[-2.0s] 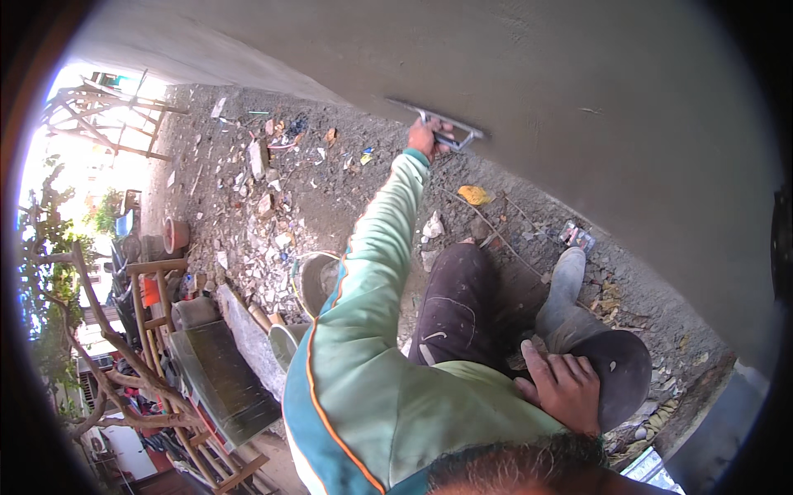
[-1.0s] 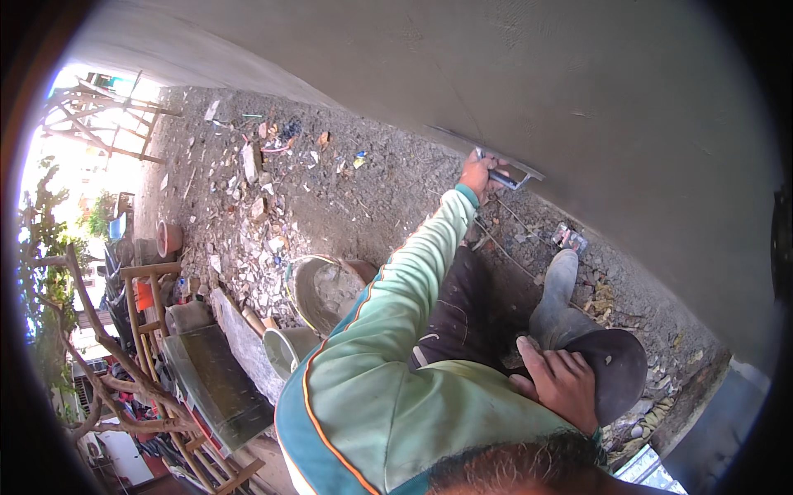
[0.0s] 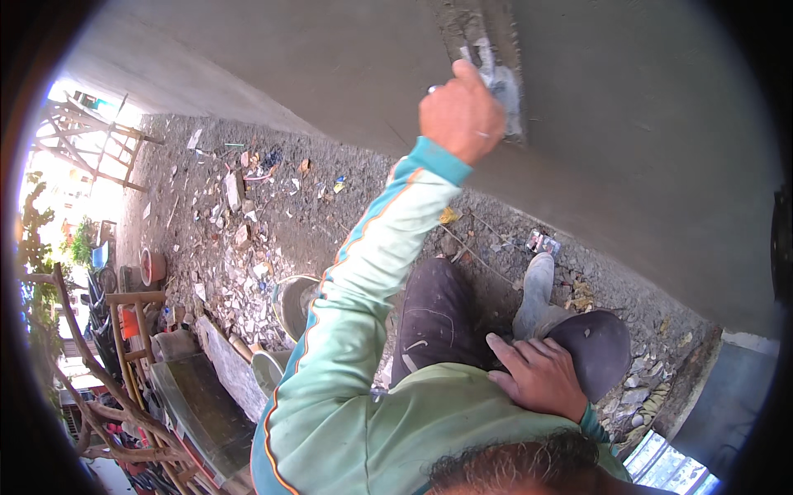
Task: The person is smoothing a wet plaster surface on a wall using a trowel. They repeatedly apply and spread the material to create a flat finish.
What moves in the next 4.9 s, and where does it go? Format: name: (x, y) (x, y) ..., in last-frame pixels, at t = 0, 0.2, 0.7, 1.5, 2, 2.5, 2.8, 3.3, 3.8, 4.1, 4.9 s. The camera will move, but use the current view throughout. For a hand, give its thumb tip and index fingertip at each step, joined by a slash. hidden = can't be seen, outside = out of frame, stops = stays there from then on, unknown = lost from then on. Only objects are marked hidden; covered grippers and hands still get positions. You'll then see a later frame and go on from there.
rectangular metal plastering trowel: (487, 64) (617, 141) (539, 205) (486, 14) (510, 83) (580, 182) (558, 70) (530, 109) outside (444, 51) (513, 32)
left hand: (487, 105)/(469, 88) (588, 183)/(575, 162) (562, 241)/(558, 234) (466, 337)/(466, 312) (469, 330)/(467, 307) (465, 331)/(466, 312) (466, 301)/(462, 287) (464, 291)/(460, 278) stops
right hand: (496, 377)/(496, 336) (510, 350)/(521, 313) (545, 280)/(575, 231) (489, 39)/(493, 0) (565, 113)/(563, 87) (580, 197)/(576, 172) (586, 102)/(576, 60) (547, 101)/(538, 72) outside (444, 69)/(436, 44) (544, 66)/(545, 30)

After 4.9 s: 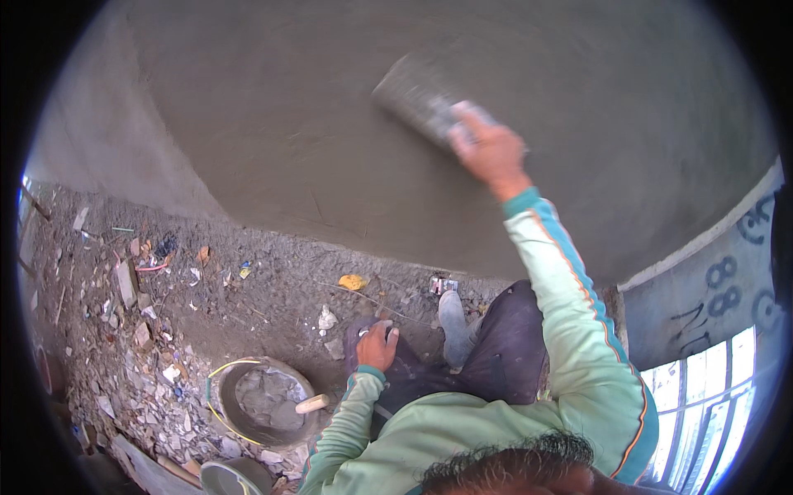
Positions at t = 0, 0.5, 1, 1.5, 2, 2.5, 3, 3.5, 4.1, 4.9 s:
rectangular metal plastering trowel: (441, 114) (656, 124) (465, 242) (563, 153) (501, 9) (553, 81) (429, 19) (412, 120) (461, 74) (670, 125)
right hand: (459, 134)/(461, 112) (650, 111)/(655, 101) (465, 250)/(461, 234) (573, 155)/(559, 147) (503, 18)/outside (563, 71)/(566, 55) (449, 17)/outside (457, 131)/(453, 119) (470, 82)/(469, 59) (674, 112)/(673, 104)

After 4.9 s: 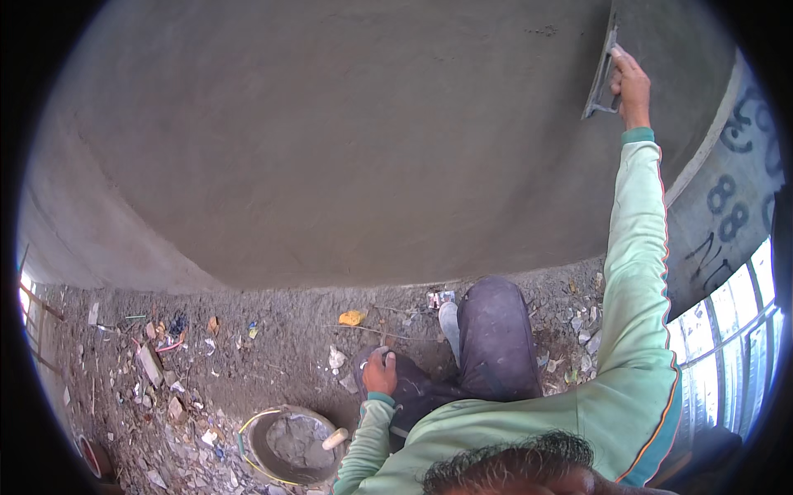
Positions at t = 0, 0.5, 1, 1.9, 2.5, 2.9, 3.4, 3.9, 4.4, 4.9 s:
rectangular metal plastering trowel: (603, 68) (408, 101) (344, 240) (350, 190) outside (315, 88) (400, 37) outside (245, 132) outside
right hand: (602, 53)/(600, 45) (429, 122)/(431, 97) (335, 247)/(325, 235) (350, 206)/(335, 192) outside (313, 101)/(308, 79) (398, 34)/(392, 26) outside (235, 144)/(234, 140) outside

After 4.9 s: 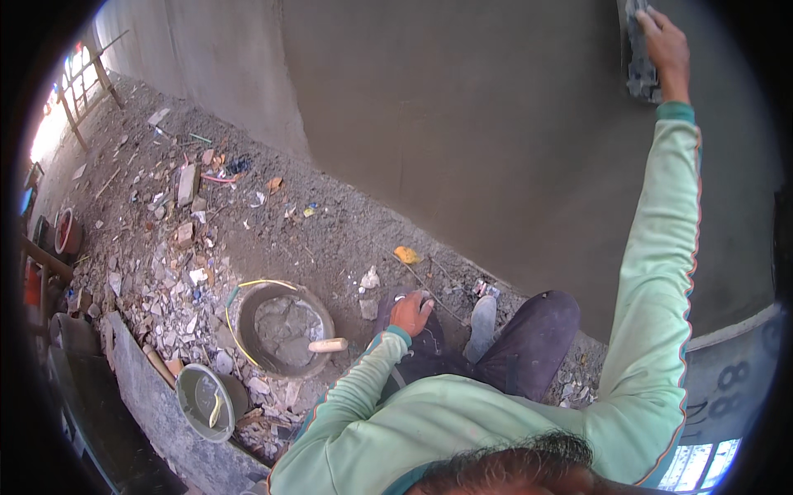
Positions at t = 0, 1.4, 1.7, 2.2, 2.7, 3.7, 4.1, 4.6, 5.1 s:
rectangular metal plastering trowel: (639, 46) (423, 247) (415, 231) (409, 89) (416, 218) (352, 196) (329, 189) (339, 193) (359, 92)
left hand: (431, 304)/(425, 297) (425, 249)/(421, 244) (416, 231)/(413, 227) (393, 72)/(396, 71) (413, 212)/(409, 201) (442, 26)/(449, 22) (332, 189)/(332, 184) (336, 191)/(334, 186) (347, 82)/(340, 80)
right hand: (611, 2)/outside (476, 319)/(461, 288) (490, 321)/(478, 287) (495, 334)/(481, 296) (492, 326)/(480, 289) (499, 323)/(488, 285) (500, 322)/(489, 291) (508, 323)/(501, 295) (500, 325)/(492, 295)

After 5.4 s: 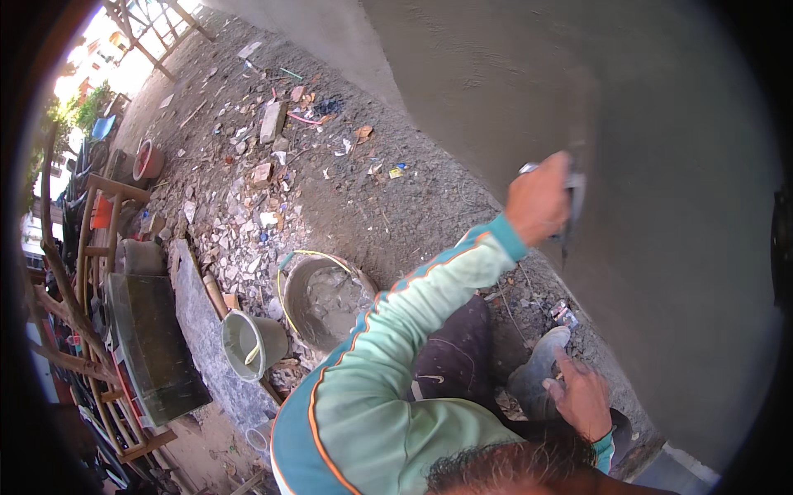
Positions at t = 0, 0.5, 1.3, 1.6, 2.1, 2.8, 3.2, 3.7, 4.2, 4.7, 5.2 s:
rectangular metal plastering trowel: (576, 173) (473, 139) (493, 171) (377, 30) (402, 14) (694, 276) (623, 361) (706, 376) (763, 319) (513, 42) (424, 47)
left hand: (563, 188)/(559, 171) (468, 139)/(469, 134) (490, 181)/(490, 169) (368, 34)/(372, 20) (395, 21)/(393, 14) (666, 288)/(670, 275) (628, 366)/(613, 356) (495, 366)/(492, 334) (476, 308)/(461, 291) (432, 300)/(406, 284) (431, 305)/(405, 290)
right hand: (551, 387)/(561, 350) (547, 397)/(561, 360) (596, 394)/(616, 361) (629, 424)/(640, 408) (600, 421)/(614, 411) (609, 405)/(623, 391) (600, 400)/(633, 390) (706, 394)/(716, 381) (756, 333)/(767, 326) (504, 56)/(531, 36) (408, 63)/(418, 46)

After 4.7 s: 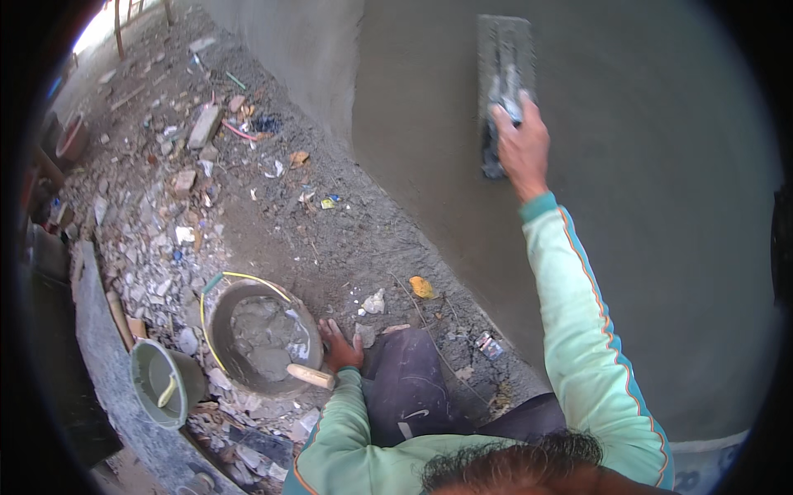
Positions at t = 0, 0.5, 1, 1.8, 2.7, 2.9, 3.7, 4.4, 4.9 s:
rectangular metal plastering trowel: (506, 97) (397, 80) (445, 152) (412, 75) (534, 294) (495, 273) (697, 39) (453, 133) (552, 308)
right hand: (499, 106)/(519, 95) (378, 91)/(390, 78) (443, 165)/(436, 142) (384, 69)/(397, 67) (529, 321)/(539, 306) (488, 294)/(499, 284) unknown

